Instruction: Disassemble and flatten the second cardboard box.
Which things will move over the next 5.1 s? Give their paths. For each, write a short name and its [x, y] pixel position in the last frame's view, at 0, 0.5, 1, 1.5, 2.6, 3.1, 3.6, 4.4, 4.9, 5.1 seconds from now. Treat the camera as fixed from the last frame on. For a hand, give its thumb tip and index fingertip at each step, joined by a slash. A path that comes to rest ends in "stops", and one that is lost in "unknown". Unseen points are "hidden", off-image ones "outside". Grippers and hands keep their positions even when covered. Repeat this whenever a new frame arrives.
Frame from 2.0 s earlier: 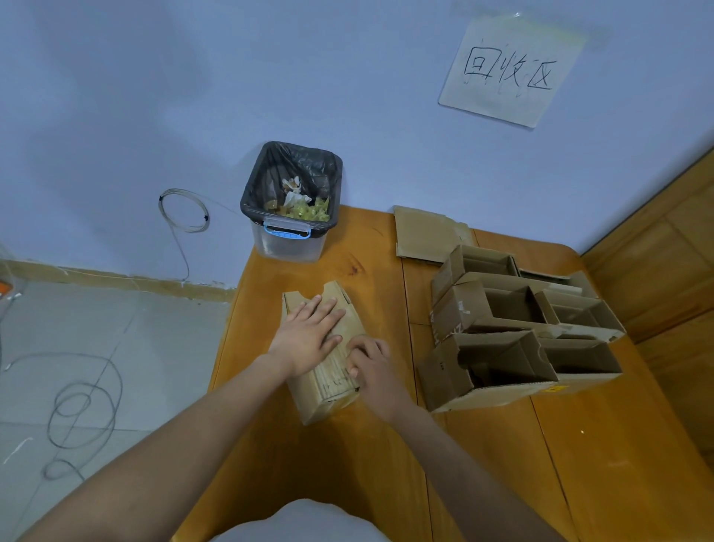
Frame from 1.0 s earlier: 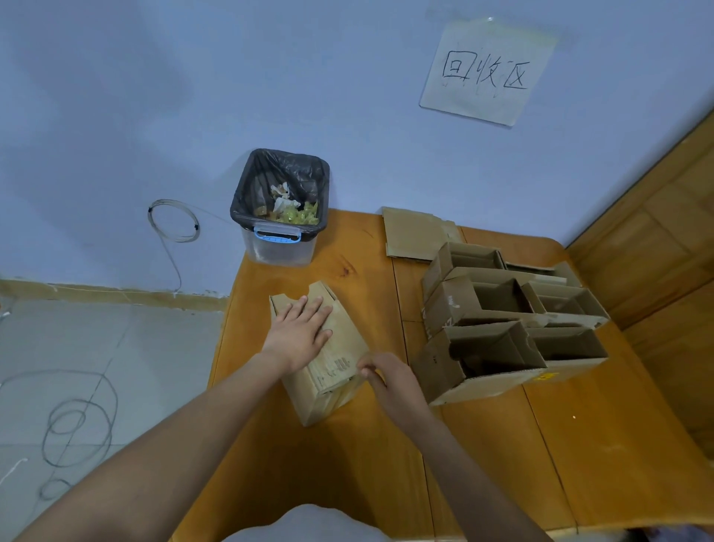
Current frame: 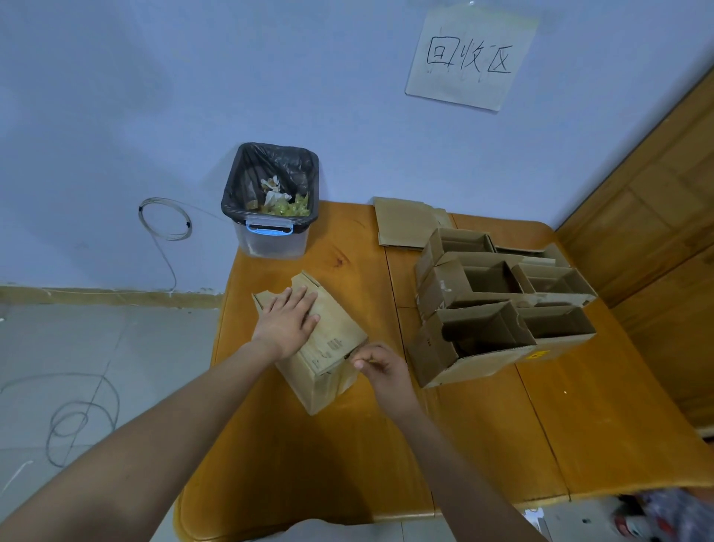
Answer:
brown cardboard box with printed edges: [314, 344] [338, 359] [335, 371] [330, 373] [334, 369] [336, 369] [337, 367] [341, 368] stops
strip of clear yellowish packing tape: [351, 358] [360, 329] [329, 333] [329, 354] [334, 344] [343, 355] [358, 358] [379, 357] [391, 357] [407, 356]
left hand: [316, 312]/[312, 289] [309, 312]/[301, 308] [334, 379]/[328, 315] [305, 397]/[304, 329] [308, 393]/[305, 327] [305, 392]/[304, 327] [341, 393]/[338, 325] [349, 391]/[343, 324] stops
right hand: [352, 360]/[351, 363] [370, 323]/[367, 328] [334, 331]/[331, 337] [332, 353]/[328, 354] [344, 347]/[325, 331] [378, 370]/[334, 351] [357, 380]/[361, 373] [375, 348]/[361, 333] [410, 383]/[384, 360] [432, 392]/[412, 373]

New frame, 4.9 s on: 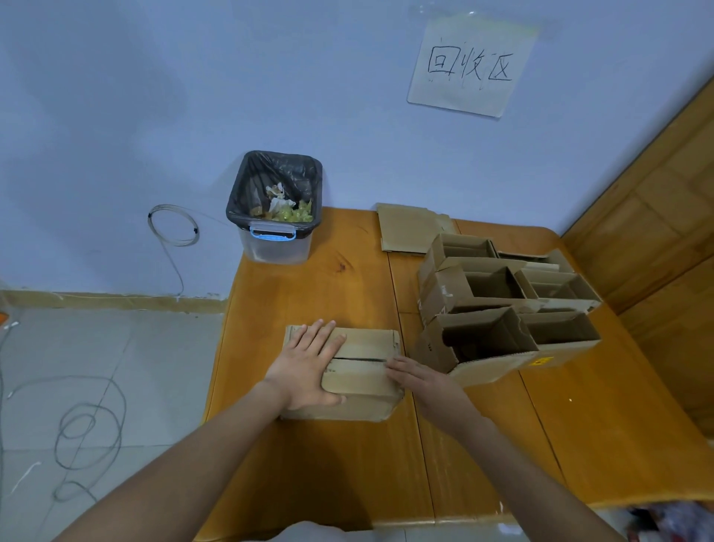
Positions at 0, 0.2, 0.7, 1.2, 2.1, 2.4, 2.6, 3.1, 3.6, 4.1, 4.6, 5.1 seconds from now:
brown cardboard box with printed edges: [343, 372] [343, 372] [343, 373] [326, 367] [311, 360] [312, 361] [314, 361] [324, 366] stops
strip of clear yellowish packing tape: [390, 361] [406, 361] [419, 360] [396, 374] [421, 330] [390, 330] [385, 318] [372, 320] [365, 321] [360, 332] [365, 344] [378, 340]
left hand: [347, 394]/[343, 327] [348, 393]/[344, 327] [347, 395]/[344, 328] [328, 388]/[322, 321] [313, 379]/[305, 318] [315, 380]/[306, 319] [318, 380]/[310, 319] [330, 384]/[327, 332] [332, 394]/[330, 340] [334, 388]/[333, 334] [335, 388]/[331, 336] [331, 382]/[321, 337]
right hand: [409, 387]/[383, 364] [430, 396]/[411, 377] [424, 367]/[426, 368] [390, 365]/[400, 358] [427, 335]/[427, 336] [401, 319]/[398, 310] [388, 308]/[387, 299] [369, 330]/[370, 324] [367, 328]/[358, 324] [358, 335]/[351, 331] [361, 345]/[358, 347] [364, 360]/[365, 364]

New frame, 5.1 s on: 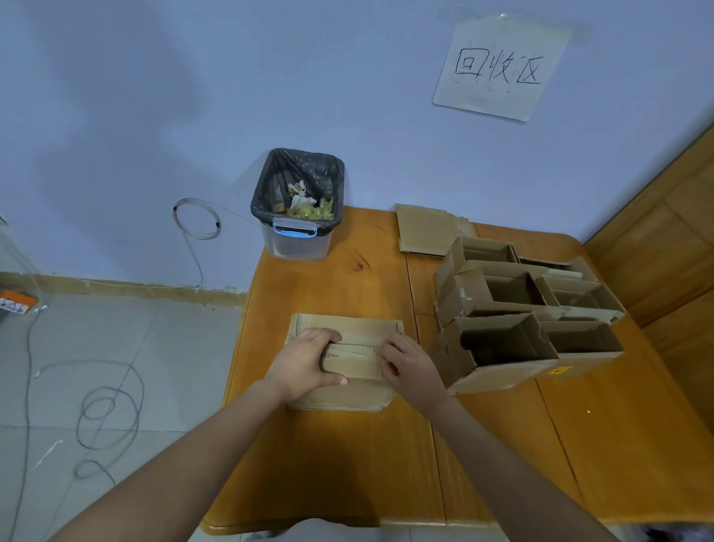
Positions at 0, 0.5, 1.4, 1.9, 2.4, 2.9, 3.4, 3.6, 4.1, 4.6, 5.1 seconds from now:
brown cardboard box with printed edges: [344, 361] [344, 360] [342, 359] [344, 359] [350, 361] [351, 360] [338, 344] [330, 323] [313, 282] [317, 275] [317, 272]
strip of clear yellowish packing tape: [397, 340] [411, 336] hidden hidden hidden hidden [377, 313] [363, 278] [334, 206] [320, 160] [314, 170]
left hand: [349, 378]/[340, 334] [348, 376]/[339, 339] [348, 374]/[341, 338] [350, 375]/[342, 337] [359, 382]/[346, 313] [354, 380]/[349, 316] [338, 364]/[339, 303] [330, 341]/[333, 284] [311, 297]/[320, 250] [317, 290]/[324, 245] [316, 289]/[323, 245]
right hand: [382, 358]/[384, 362] [411, 330]/[421, 340] [369, 328]/[376, 327] [378, 317]/[369, 334] [379, 335]/[373, 313] [391, 322]/[378, 322] [369, 309]/[367, 327] [355, 280]/[348, 280] [330, 204]/[332, 203] [330, 164]/[324, 153] [330, 174]/[322, 172]

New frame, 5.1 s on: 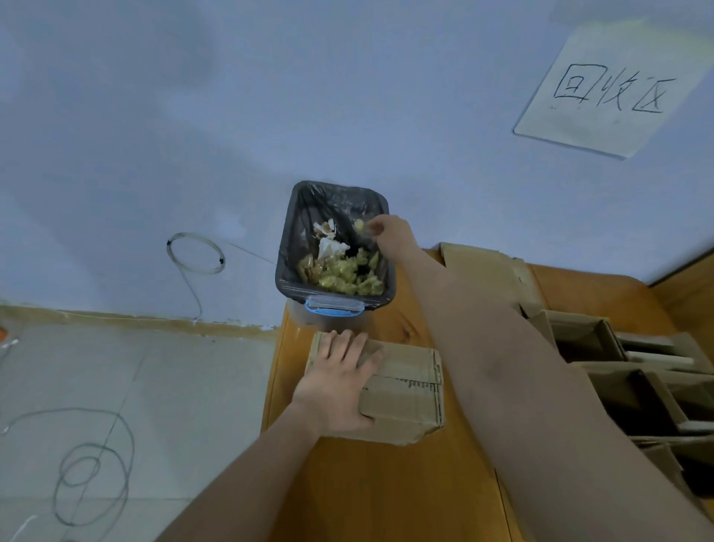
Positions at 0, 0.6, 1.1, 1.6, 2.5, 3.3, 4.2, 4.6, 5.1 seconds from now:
brown cardboard box with printed edges: [375, 388] [373, 393] [396, 467] outside outside outside outside outside outside
left hand: [375, 417]/[382, 345] [374, 417]/[382, 346] [407, 495]/[399, 403] outside/[413, 468] outside/[420, 484] outside/[459, 528] outside/[413, 499] outside/[389, 515] outside/[347, 511]
right hand: [384, 234]/[370, 227] [379, 280]/[373, 262] [410, 400]/[405, 377] outside/[441, 503] outside outside/[464, 514] [449, 526]/[441, 467] outside/[466, 521] outside/[534, 528]

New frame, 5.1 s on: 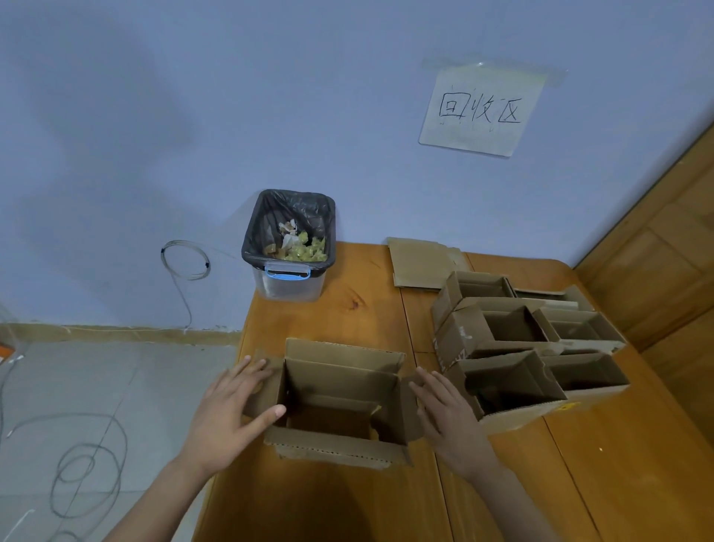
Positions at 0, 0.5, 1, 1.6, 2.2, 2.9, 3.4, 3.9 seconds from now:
brown cardboard box with printed edges: [339, 407] [344, 405] [341, 410] [344, 426] [339, 450] [313, 428] [311, 436] [321, 441]
left hand: [284, 404]/[275, 366] [323, 448]/[324, 344] [319, 421]/[340, 348] [320, 434]/[327, 369] [322, 386]/[320, 350] [324, 430]/[309, 387] [291, 476]/[296, 427] [291, 452]/[287, 415]
right hand: [417, 407]/[407, 379] [387, 454]/[406, 367] [372, 432]/[374, 345] [375, 433]/[371, 361] [375, 379]/[383, 357] [335, 425]/[340, 392] [332, 455]/[332, 420] [365, 442]/[372, 416]

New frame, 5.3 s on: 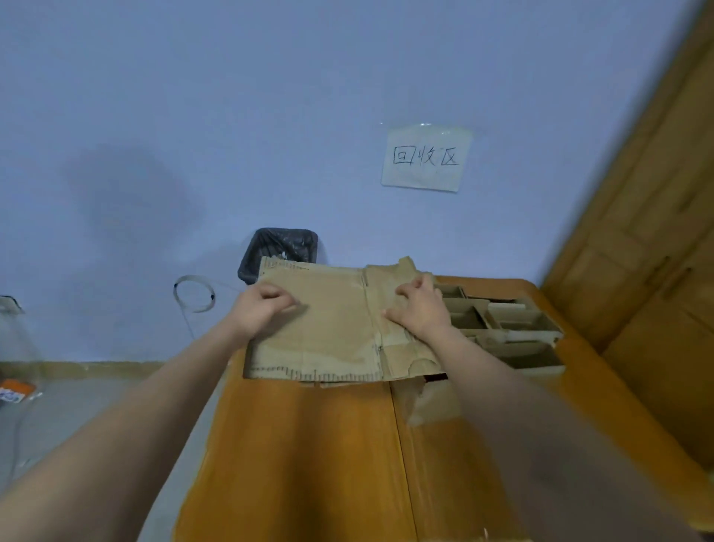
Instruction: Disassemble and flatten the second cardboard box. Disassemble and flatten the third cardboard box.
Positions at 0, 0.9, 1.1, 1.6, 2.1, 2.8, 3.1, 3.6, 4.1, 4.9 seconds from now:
brown cardboard box with printed edges: [340, 323] [537, 264] [526, 245] [475, 216] [429, 251] [405, 292] [406, 283] stops
left hand: [295, 297]/[299, 305] [494, 245]/[485, 256] [487, 231]/[490, 234] [449, 204]/[446, 208] [408, 244]/[403, 244] [384, 292]/[380, 279] [390, 283]/[387, 279] [416, 268]/[409, 261] [450, 302]/[426, 292] [462, 406]/[434, 357]
right hand: [382, 307]/[397, 290] [578, 250]/[583, 230] [562, 234]/[567, 216] [504, 207]/[508, 196] [448, 242]/[449, 236] [427, 290]/[427, 281] [434, 277]/[432, 270] [445, 256]/[439, 251] [455, 299]/[447, 283] [468, 404]/[446, 351]

